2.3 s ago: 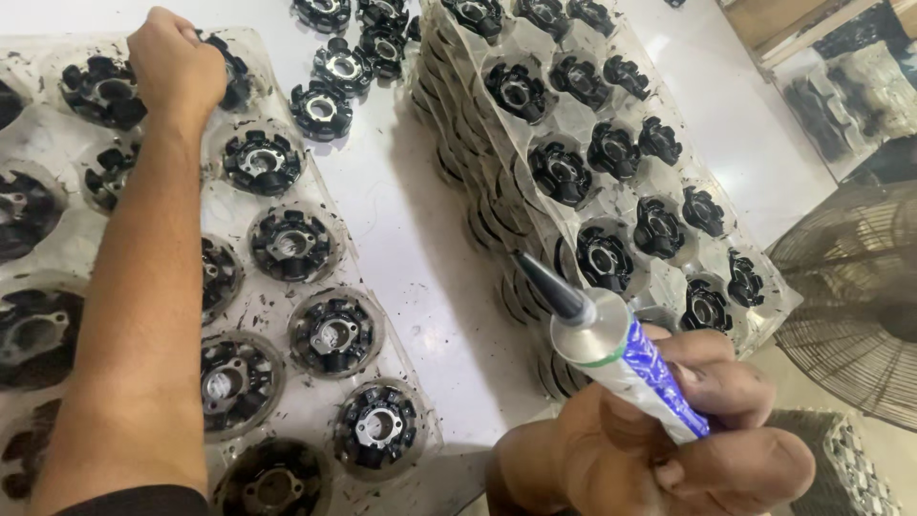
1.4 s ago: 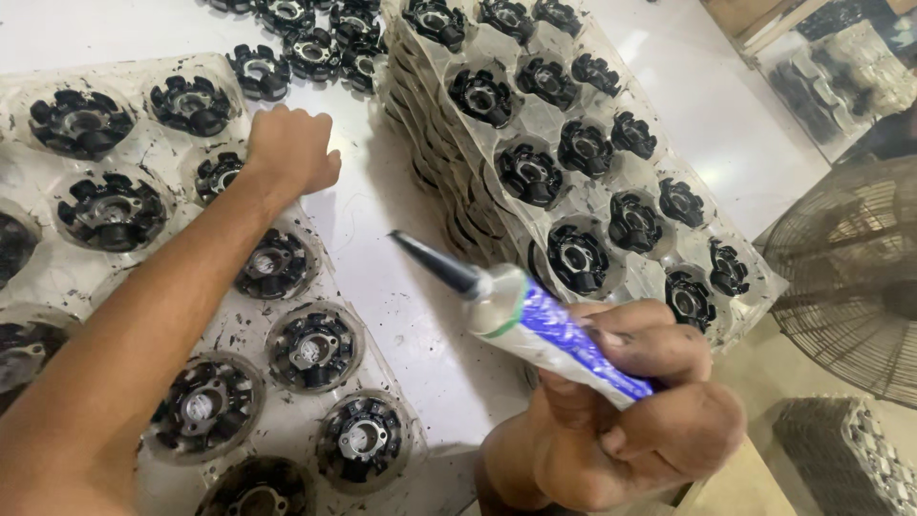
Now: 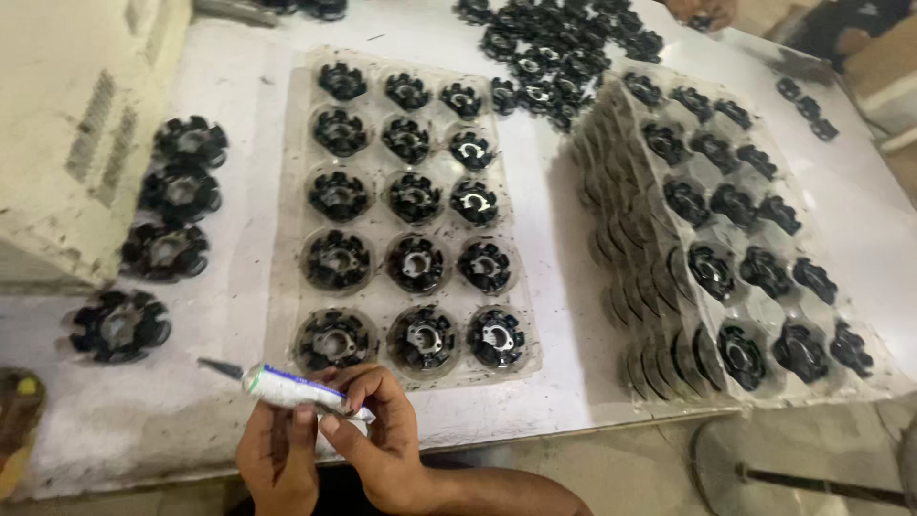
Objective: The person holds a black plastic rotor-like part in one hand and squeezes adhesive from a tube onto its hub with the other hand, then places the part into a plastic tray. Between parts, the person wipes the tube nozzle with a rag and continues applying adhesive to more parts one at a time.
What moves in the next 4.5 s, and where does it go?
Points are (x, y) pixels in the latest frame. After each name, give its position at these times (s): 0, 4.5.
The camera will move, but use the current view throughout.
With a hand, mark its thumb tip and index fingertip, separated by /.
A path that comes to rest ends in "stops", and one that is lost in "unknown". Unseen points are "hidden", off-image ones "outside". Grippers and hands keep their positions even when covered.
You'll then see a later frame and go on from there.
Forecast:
clear plastic tray filled with black rotor parts: (411, 215) (494, 300)
right hand: (328, 423)/(354, 409) (491, 424)/(487, 407)

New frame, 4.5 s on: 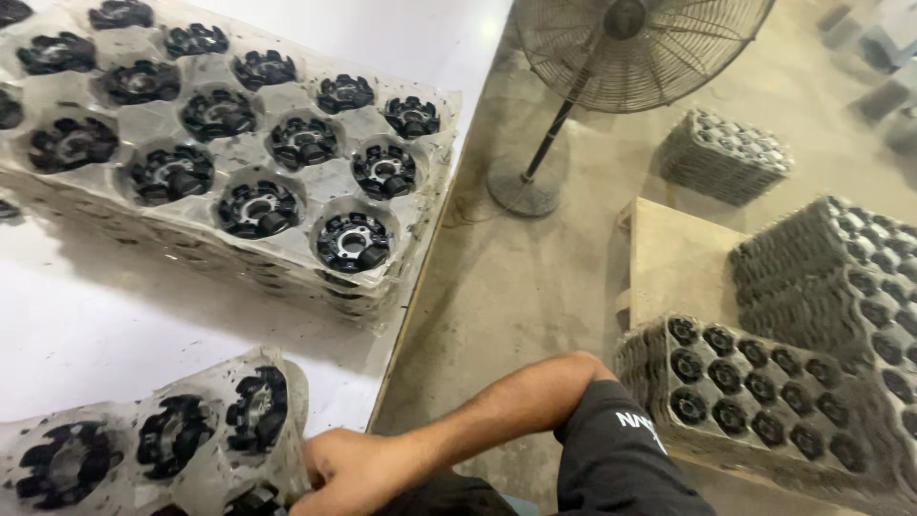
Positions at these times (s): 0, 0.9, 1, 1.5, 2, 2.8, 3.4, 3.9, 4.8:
clear plastic tray filled with black rotor parts: (158, 451) (115, 117) (162, 94) (243, 126) (226, 117) (214, 116) (207, 110) (262, 138) (292, 144)
right hand: outside/(282, 502) (432, 51)/(433, 56) (460, 52)/(451, 52) (475, 143)/(459, 129) (502, 183)/(514, 140) (389, 269)/(401, 210) (323, 293)/(337, 204) (292, 324)/(328, 197) (340, 295)/(360, 205)

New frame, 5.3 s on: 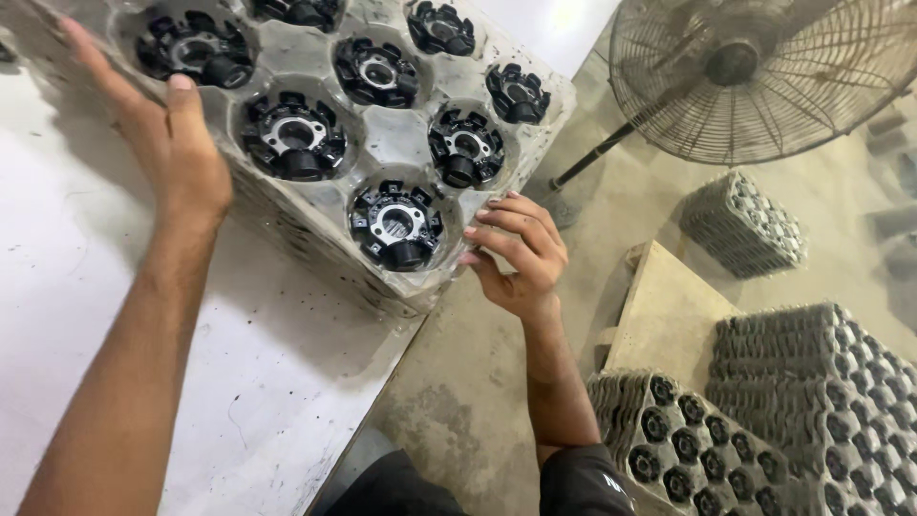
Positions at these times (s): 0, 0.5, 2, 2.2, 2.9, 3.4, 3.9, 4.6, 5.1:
clear plastic tray filled with black rotor parts: (358, 100) (314, 61) (67, 76) stops
left hand: (182, 97)/(78, 41) (204, 90)/(80, 44) unknown
right hand: (453, 249)/(474, 232) (479, 216)/(488, 227) outside outside outside outside outside outside outside

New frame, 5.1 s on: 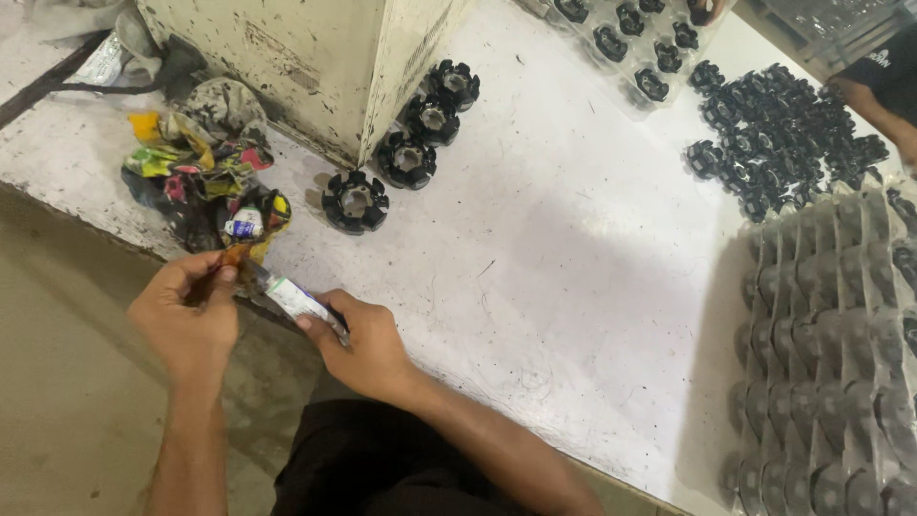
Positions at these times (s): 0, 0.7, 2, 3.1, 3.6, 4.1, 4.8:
white and blue adhesive tube with black nozzle: (294, 300) (290, 307) (317, 329) (321, 335) (334, 327) (347, 375) (356, 350)
multicolored patterned rag: (205, 186) (216, 194) (253, 245) (270, 252) stops
small rolled-up adhesive tube: (245, 225) (258, 238) (380, 284) stops
left hand: (227, 270)/(220, 262) (236, 284)/(232, 258) (273, 304)/(262, 303) (285, 303)/(285, 294) (287, 304)/(284, 293) (299, 305)/(302, 299) (299, 308)/(298, 296)
right hand: (303, 320)/(310, 305) (297, 323)/(298, 301) (317, 334)/(326, 314) (314, 341)/(329, 334) (337, 340)/(348, 311) (334, 332)/(330, 342) (356, 360)/(371, 331)

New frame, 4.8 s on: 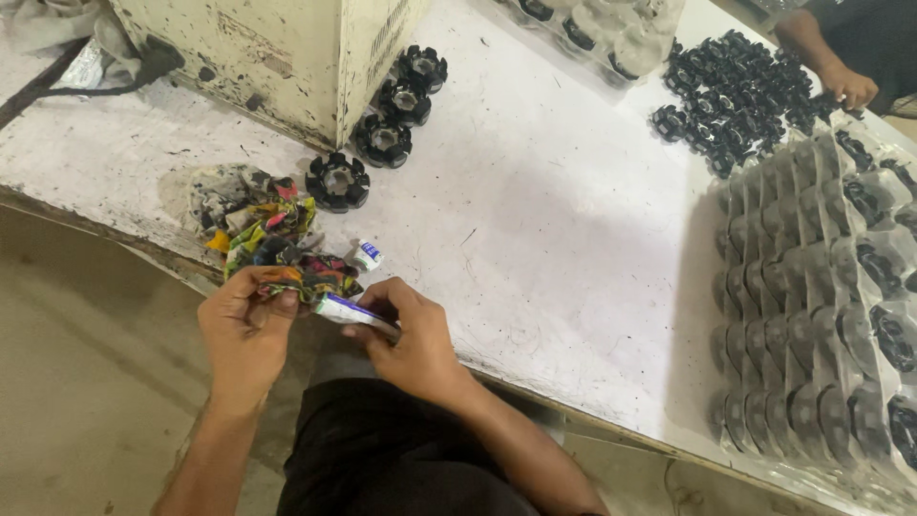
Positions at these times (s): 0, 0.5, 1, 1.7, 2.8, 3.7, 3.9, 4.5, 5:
white and blue adhesive tube with black nozzle: (348, 312) (344, 338) (349, 325) (347, 339) (370, 319) (373, 333) (365, 319) (355, 317) (361, 333)
multicolored patterned rag: (265, 238) (273, 248) (272, 250) (277, 253) (279, 242) (285, 247) (280, 246) (273, 259) (283, 272)
left hand: (292, 287)/(290, 276) (294, 297)/(297, 288) (301, 292)/(302, 281) (299, 302)/(303, 291) (280, 288)/(287, 271) (322, 305)/(337, 284) (310, 303)/(323, 287) (297, 304)/(302, 297) (314, 306)/(313, 304)
right hand: (351, 330)/(363, 302) (342, 342)/(329, 342) (348, 336)/(339, 334) (345, 350)/(338, 349) (370, 335)/(362, 315) (371, 334)/(354, 341) (375, 337)/(363, 326) (396, 336)/(398, 310) (401, 341)/(411, 314)

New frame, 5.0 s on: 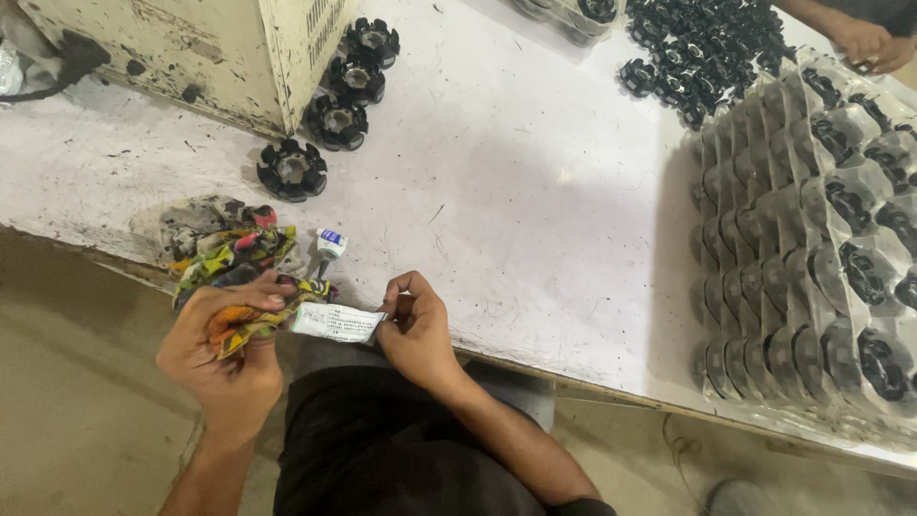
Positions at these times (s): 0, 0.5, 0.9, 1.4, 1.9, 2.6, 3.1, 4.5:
white and blue adhesive tube with black nozzle: (334, 322) (330, 310) (333, 314) (331, 319) (327, 326) (316, 333) (312, 332) (334, 382)
multicolored patterned rag: (232, 268) (236, 253) (237, 256) (237, 257) (238, 259) (242, 256) (249, 260) (277, 286)
left hand: (272, 300)/(268, 298) (269, 270)/(274, 263) (265, 271)/(272, 265) (276, 275)/(283, 269) (270, 273)/(275, 266) (259, 271)/(259, 256) (265, 263)/(266, 255) (291, 293)/(300, 283)
right hand: (376, 326)/(384, 298) (357, 348)/(353, 348) (370, 324)/(364, 346) (349, 352)/(351, 360) (355, 350)/(348, 361) (355, 395)/(361, 347) (350, 386)/(345, 391) (345, 473)/(331, 441)

